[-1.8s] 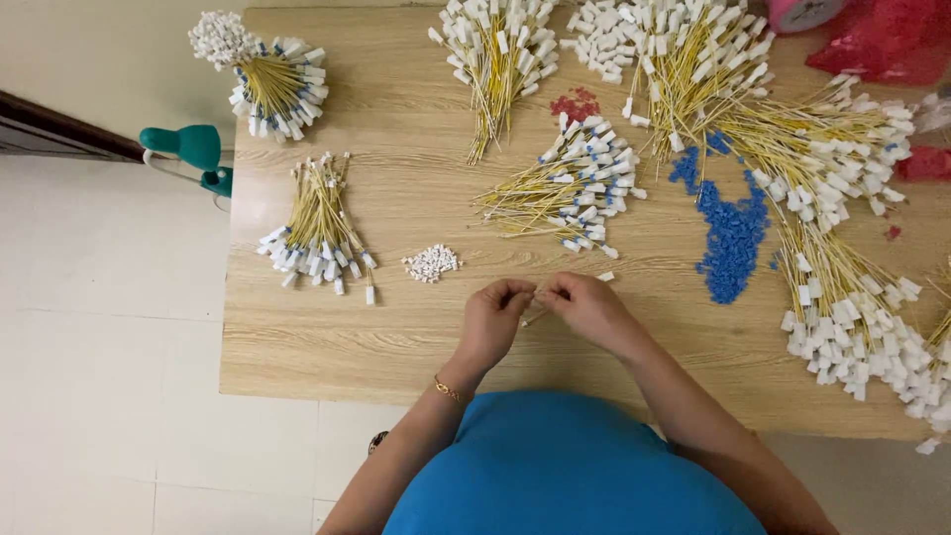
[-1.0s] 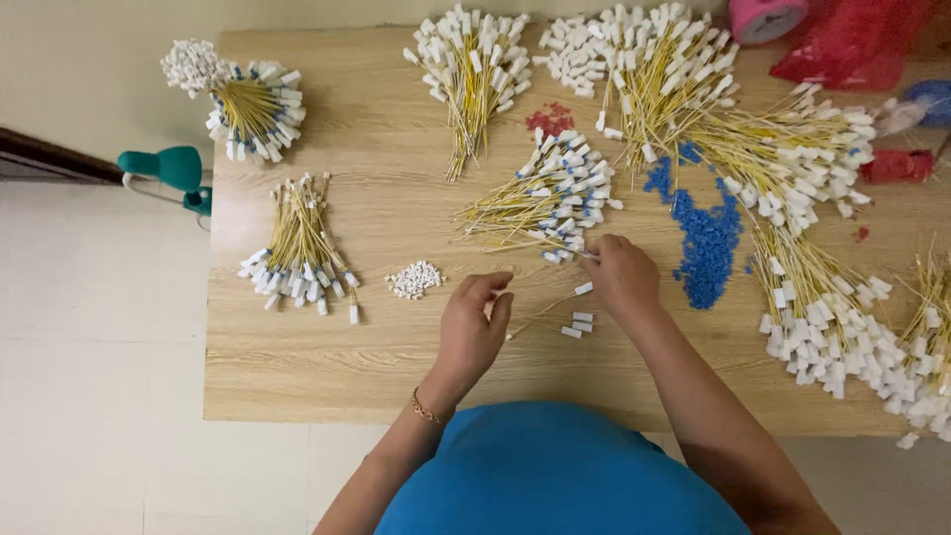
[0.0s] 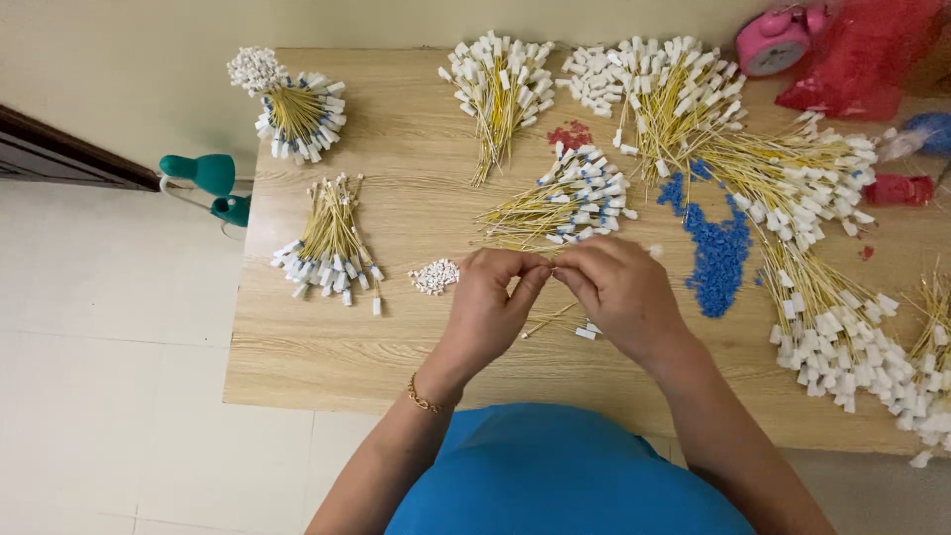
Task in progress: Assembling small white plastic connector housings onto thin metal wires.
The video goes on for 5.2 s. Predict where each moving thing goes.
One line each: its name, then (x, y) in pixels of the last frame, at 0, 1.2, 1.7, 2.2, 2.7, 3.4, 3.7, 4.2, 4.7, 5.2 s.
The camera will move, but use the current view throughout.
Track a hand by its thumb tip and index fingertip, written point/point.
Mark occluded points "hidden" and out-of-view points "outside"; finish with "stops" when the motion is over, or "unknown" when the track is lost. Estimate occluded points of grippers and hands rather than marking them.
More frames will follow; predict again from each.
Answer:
yellow wire with white and blue connector: (551, 265) (547, 273) (539, 317) (547, 298) (549, 277) (562, 285) (560, 287) (556, 286) (545, 298) (551, 311)
tiny white plastic connector housing: hidden hidden hidden hidden (525, 271) (541, 282) (545, 285) (545, 286) hidden hidden
left hand: (546, 271)/(542, 268) (529, 273)/(532, 275) (523, 313)/(527, 318) (465, 287)/(462, 286) (519, 276)/(521, 268) (528, 289)/(538, 274) (532, 288)/(541, 276) (534, 288)/(541, 280) (534, 295)/(540, 289) (499, 324)/(502, 315)
right hand: (553, 277)/(562, 260) (556, 280)/(556, 280) (544, 312)/(549, 317) (552, 299)/(557, 306) (557, 281)/(560, 290) (561, 290)/(570, 286) (556, 291)/(571, 285) (559, 286)/(561, 285) (549, 288)/(549, 295) (583, 251)/(577, 237)

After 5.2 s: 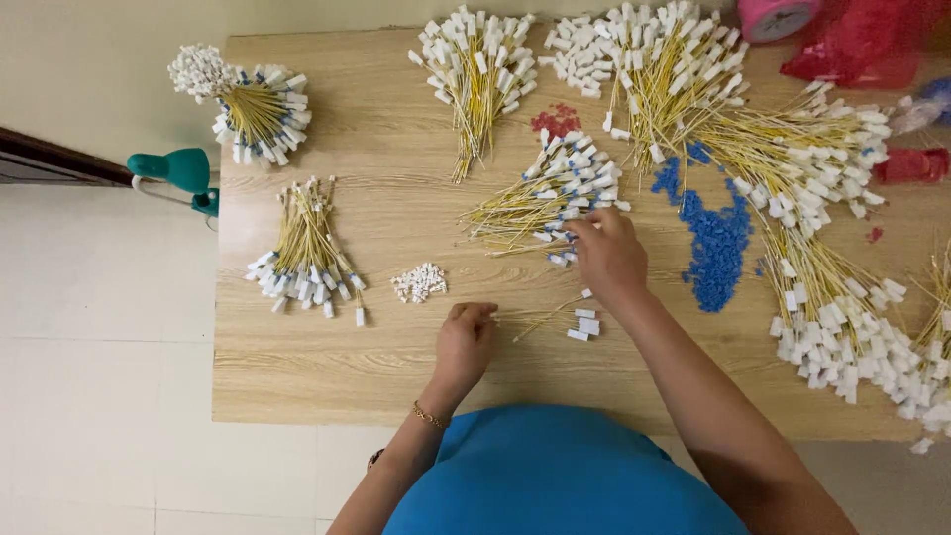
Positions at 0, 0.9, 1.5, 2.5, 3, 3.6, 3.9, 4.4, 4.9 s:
yellow wire with white and blue connector: (538, 238) (583, 278) (536, 286) (530, 289) (533, 288) (528, 304) (520, 309) (527, 311) (533, 301)
left hand: (492, 322)/(494, 312) (521, 296)/(519, 295) (520, 295)/(527, 292) (517, 292)/(525, 290) (511, 293)/(521, 287) (515, 300)/(522, 303) (487, 314)/(488, 311) (450, 290)/(443, 293) (503, 305)/(503, 299)
right hand: (577, 240)/(570, 226) (643, 276)/(637, 259) (537, 302)/(538, 293) (534, 296)/(534, 288) (541, 291)/(541, 292) (532, 311)/(534, 308) (530, 317)/(536, 315) (538, 306)/(543, 306) (540, 307)/(544, 307)

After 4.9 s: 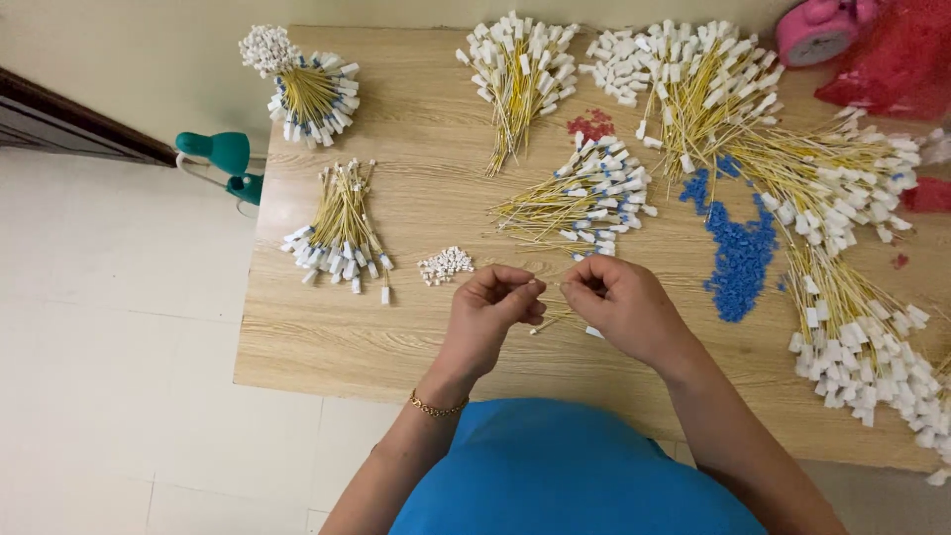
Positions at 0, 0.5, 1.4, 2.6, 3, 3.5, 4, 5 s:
yellow wire with white and blue connector: hidden hidden hidden (565, 251) (577, 261) (568, 267) stops
tiny white plastic connector housing: (535, 279) (552, 287) (553, 291) hidden hidden hidden hidden hidden
left hand: (531, 286)/(530, 281) (538, 287)/(554, 279) (545, 291)/(556, 288) (524, 288)/(524, 275) (573, 272)/(570, 249) (539, 278)/(537, 275) (551, 281)/(544, 280) (544, 274)/(550, 267)
right hand: (567, 289)/(570, 291) (572, 296)/(581, 292) (565, 294)/(570, 295) (605, 258)/(605, 246) (600, 269)/(604, 260) (622, 275)/(626, 253) (568, 279)/(571, 271) (572, 277)/(566, 275)

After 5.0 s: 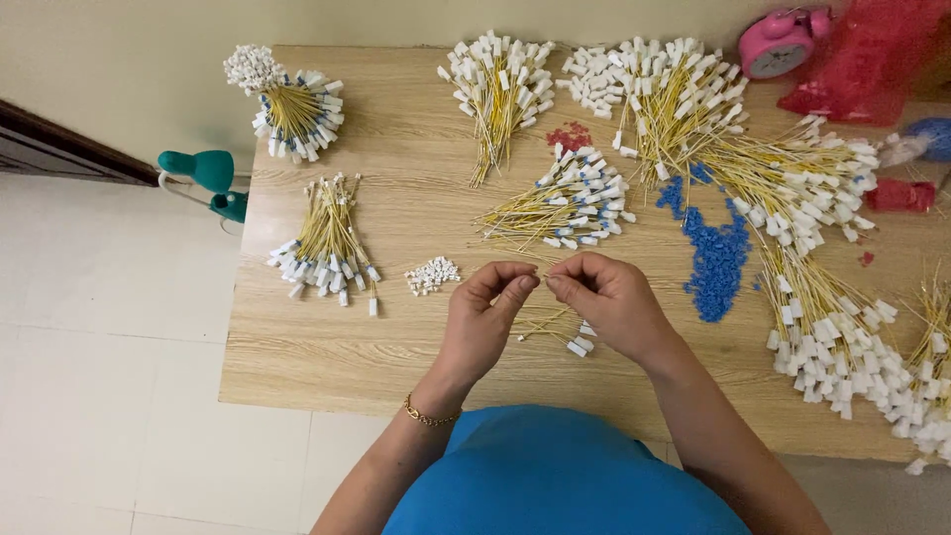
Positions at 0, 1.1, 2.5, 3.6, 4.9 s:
yellow wire with white and blue connector: (545, 276) (534, 314) (559, 293) (539, 314) hidden
left hand: (529, 282)/(534, 275) (410, 309)/(403, 308) (526, 292)/(538, 280) (526, 313)/(534, 310) (574, 293)/(574, 274)
right hand: (555, 283)/(550, 282) (549, 310)/(553, 312) (560, 296)/(565, 297) (541, 316)/(547, 315) (594, 289)/(596, 277)

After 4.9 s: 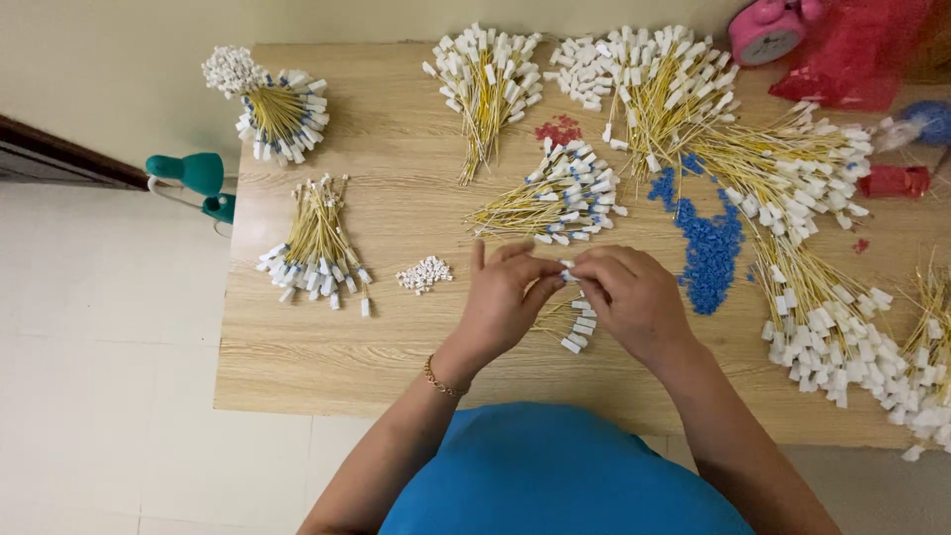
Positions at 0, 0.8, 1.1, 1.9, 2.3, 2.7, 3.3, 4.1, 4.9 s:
yellow wire with white and blue connector: (562, 272) (538, 275) (536, 283) (538, 281) (520, 307) (521, 309) (536, 291) (554, 297) (547, 294)
left hand: (558, 285)/(559, 266) (519, 289)/(521, 292) (516, 285)/(521, 279) (517, 283)/(520, 284) (474, 305)/(476, 305) (420, 301)/(410, 298) (447, 286)/(447, 286) (520, 295)/(531, 295) (524, 294)/(534, 291)
right hand: (579, 281)/(580, 268) (572, 286)/(573, 267) (538, 292)/(544, 280) (546, 288)/(545, 286) (536, 308)/(540, 311) (536, 308)/(541, 314) (546, 295)/(550, 303) (554, 307)/(565, 303) (551, 299)/(557, 299)

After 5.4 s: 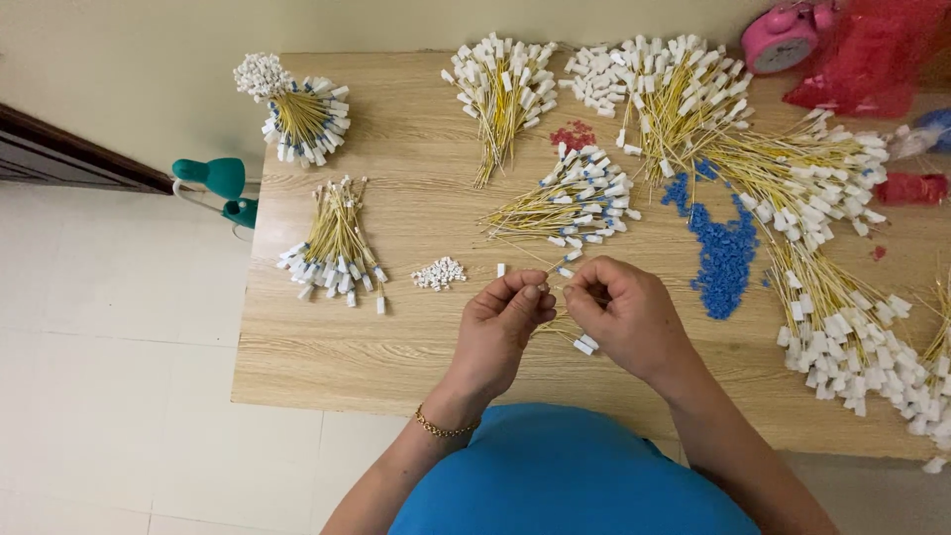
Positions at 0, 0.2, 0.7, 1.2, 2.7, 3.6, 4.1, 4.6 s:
yellow wire with white and blue connector: (562, 291) (562, 292) (561, 295) (560, 300) (543, 318) hidden hidden hidden
yellow wire with white connector: (501, 273) (501, 273) (501, 273) (501, 273) (493, 299) (564, 292) (549, 278) (545, 289)
left hand: (530, 289)/(541, 280) (530, 290)/(541, 280) (533, 294)/(542, 286) (535, 296)/(543, 290) (497, 295)/(489, 299) (537, 306)/(539, 312) (514, 277)/(534, 279) (530, 287)/(538, 287)
right hand: (570, 294)/(578, 297) (571, 295)/(575, 302) (568, 298)/(573, 303) (562, 308)/(573, 305) (554, 311)/(556, 306) (615, 262)/(629, 233) (563, 283)/(564, 284) (554, 299)/(550, 291)

